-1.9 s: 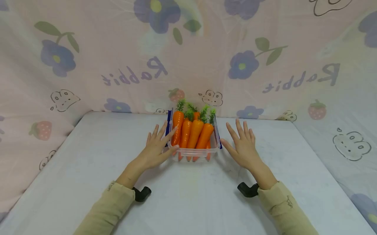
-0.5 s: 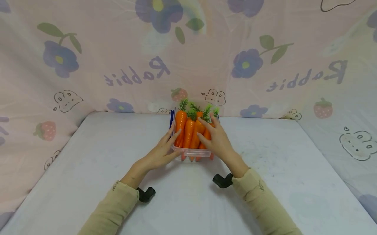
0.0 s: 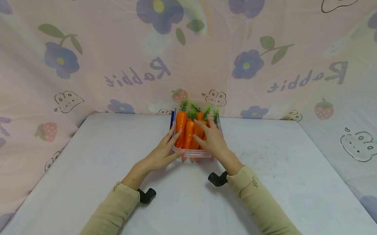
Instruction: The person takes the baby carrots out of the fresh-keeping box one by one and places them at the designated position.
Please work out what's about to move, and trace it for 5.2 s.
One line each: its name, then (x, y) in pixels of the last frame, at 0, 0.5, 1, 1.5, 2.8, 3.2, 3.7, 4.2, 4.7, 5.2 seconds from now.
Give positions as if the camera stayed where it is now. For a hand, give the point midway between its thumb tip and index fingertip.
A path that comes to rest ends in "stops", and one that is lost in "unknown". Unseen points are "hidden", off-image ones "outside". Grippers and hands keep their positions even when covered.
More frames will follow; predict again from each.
orange toy carrot with green top: (198, 133) (198, 133) (198, 132) (198, 129) (213, 120) (225, 120) (235, 123) (233, 131) (231, 134) (231, 138)
right hand: (195, 129) (195, 130) (194, 130) (195, 128) (210, 108) (223, 106) (232, 111) (231, 119) (230, 122) (230, 126)

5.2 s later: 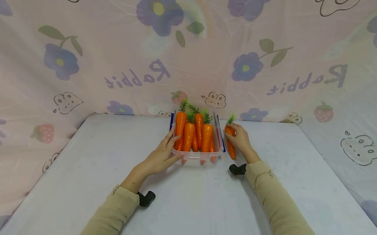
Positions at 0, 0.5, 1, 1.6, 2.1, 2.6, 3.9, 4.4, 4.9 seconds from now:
orange toy carrot with green top: (206, 138) (206, 138) (206, 138) (206, 138) (206, 138) (206, 138) (202, 133) (204, 129) (214, 123)
right hand: (229, 129) (230, 129) (230, 124) (218, 119) (208, 122) (200, 127) (200, 126) (201, 121) (213, 117)

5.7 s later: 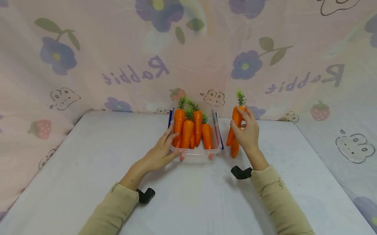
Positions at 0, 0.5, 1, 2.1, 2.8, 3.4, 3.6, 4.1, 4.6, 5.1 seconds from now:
orange toy carrot with green top: (236, 123) (242, 129) (244, 136) (240, 140) stops
right hand: (237, 114) (243, 121) (246, 129) (241, 124) (219, 113) (197, 115) (192, 117) (184, 125) (184, 130) (187, 128)

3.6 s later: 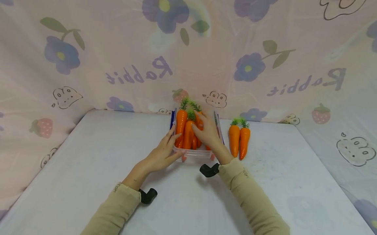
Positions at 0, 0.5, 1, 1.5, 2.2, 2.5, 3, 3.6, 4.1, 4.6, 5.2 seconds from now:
orange toy carrot with green top: (189, 134) (189, 134) (189, 134) (191, 131) (199, 125) (206, 122) (223, 123) (240, 125) (252, 133) (256, 139) (255, 143)
right hand: (195, 118) (186, 126) (186, 130) (189, 129) (196, 117) (203, 114) (221, 113) (239, 117) (253, 124) (257, 130) (257, 134)

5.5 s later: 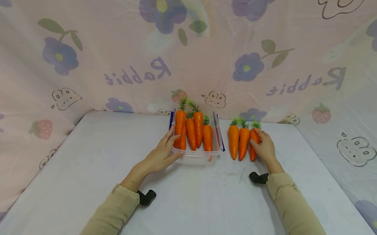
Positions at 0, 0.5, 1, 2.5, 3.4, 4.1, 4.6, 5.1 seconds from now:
right hand: (256, 135) (256, 133) (257, 130) (217, 109) (194, 119) (193, 126) (196, 125) (193, 123)

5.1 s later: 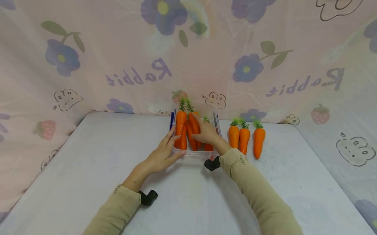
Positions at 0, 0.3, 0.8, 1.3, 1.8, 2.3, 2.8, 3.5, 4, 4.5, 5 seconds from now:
orange toy carrot with green top: (196, 126) (196, 125) (198, 122) (208, 120) (221, 118) (235, 119) (249, 125) (266, 131) (267, 137) (262, 140) (260, 133)
right hand: (193, 124) (193, 123) (195, 119) (204, 117) (217, 115) (233, 115) (249, 121) (268, 127) (270, 133) (266, 133) (256, 122)

